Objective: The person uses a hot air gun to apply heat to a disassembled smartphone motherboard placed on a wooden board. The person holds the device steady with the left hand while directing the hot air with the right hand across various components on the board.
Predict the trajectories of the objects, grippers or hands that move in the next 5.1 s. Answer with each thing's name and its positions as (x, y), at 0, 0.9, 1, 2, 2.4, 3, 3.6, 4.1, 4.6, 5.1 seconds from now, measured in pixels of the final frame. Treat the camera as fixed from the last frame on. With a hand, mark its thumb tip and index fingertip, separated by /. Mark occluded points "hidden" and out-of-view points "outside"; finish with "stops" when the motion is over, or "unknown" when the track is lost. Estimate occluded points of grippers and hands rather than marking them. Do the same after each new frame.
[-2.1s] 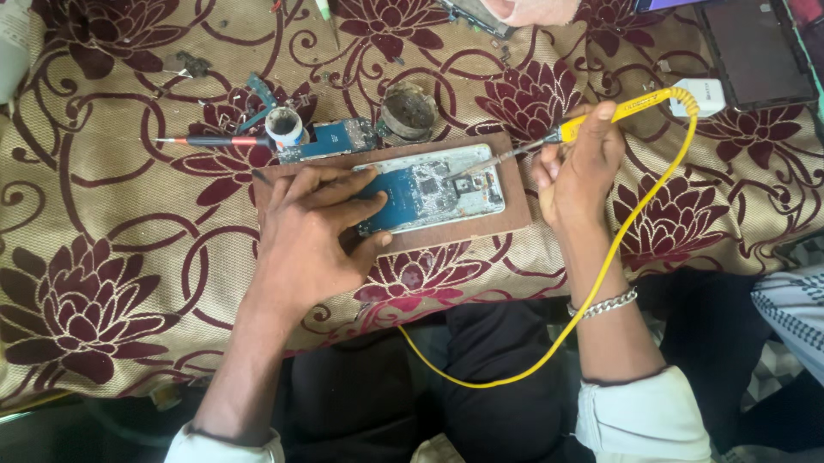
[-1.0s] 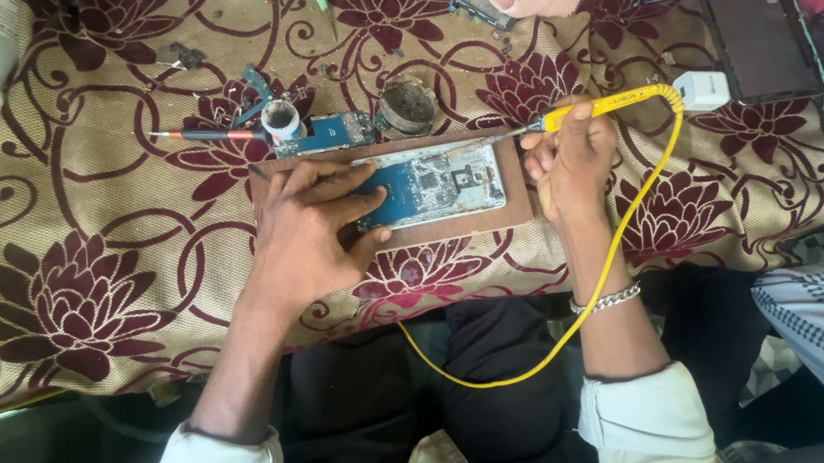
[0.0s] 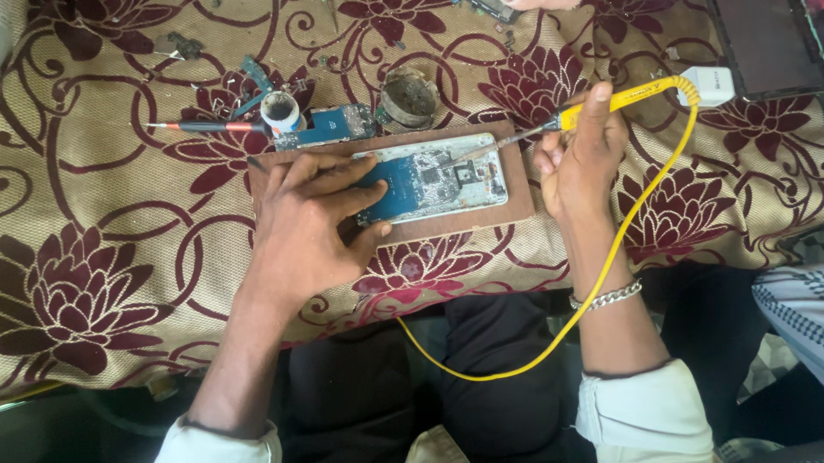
right hand: (609, 91)/(574, 111) (628, 94)/(578, 103) (628, 95)/(582, 104) (615, 94)/(575, 108) (611, 94)/(573, 102) (601, 95)/(564, 101) (610, 96)/(572, 102) (603, 95)/(567, 101) (618, 92)/(571, 101) (636, 93)/(583, 104)

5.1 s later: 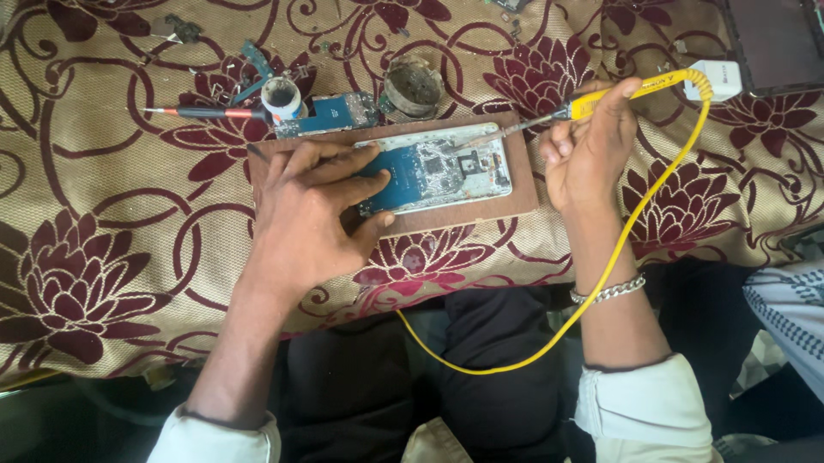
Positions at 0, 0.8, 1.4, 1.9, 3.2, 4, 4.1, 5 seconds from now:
right hand: (641, 86)/(586, 97) (616, 84)/(576, 93) (625, 85)/(575, 91) (625, 85)/(577, 94) (635, 85)/(585, 92) (619, 84)/(577, 92) (619, 84)/(575, 91) (626, 85)/(576, 94)

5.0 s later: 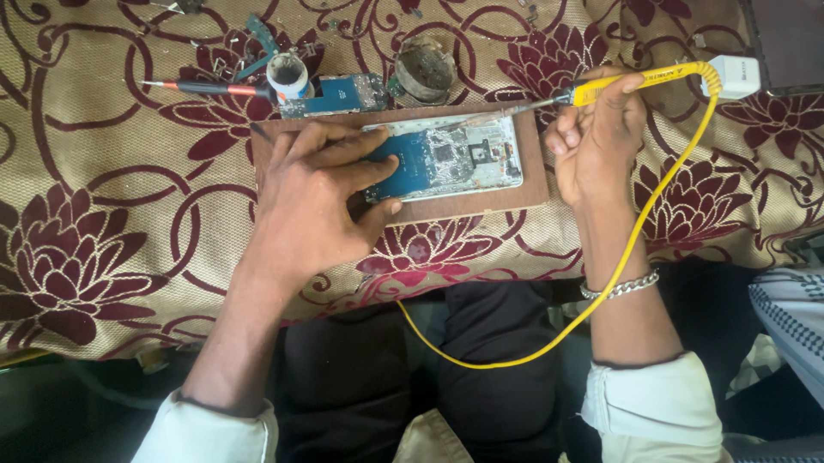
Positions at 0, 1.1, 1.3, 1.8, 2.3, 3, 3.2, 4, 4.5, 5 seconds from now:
yellow soldering iron: (587, 93) (593, 95) (590, 94) (600, 94) (598, 94) (609, 90) (606, 93) (594, 93) (603, 93) (596, 92)
right hand: (643, 79)/(590, 86) (651, 77)/(603, 84) (647, 78)/(601, 84) (660, 77)/(606, 88) (656, 78)/(604, 89) (673, 78)/(615, 79) (670, 76)/(615, 83) (653, 77)/(600, 80) (672, 75)/(609, 85) (655, 73)/(600, 83)

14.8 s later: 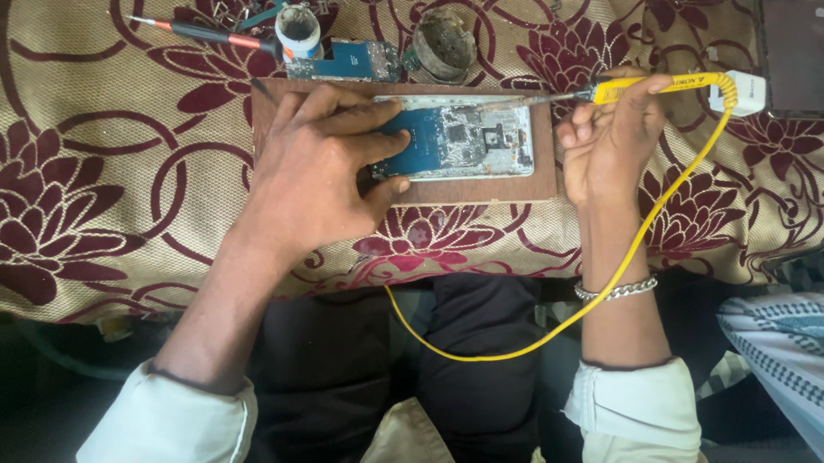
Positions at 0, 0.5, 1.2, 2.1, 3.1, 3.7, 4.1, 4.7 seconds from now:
right hand: (668, 81)/(613, 86) (667, 82)/(617, 86) (681, 83)/(624, 87) (668, 83)/(617, 87) (690, 83)/(626, 87) (686, 84)/(631, 92) (673, 84)/(623, 92) (678, 85)/(625, 92)

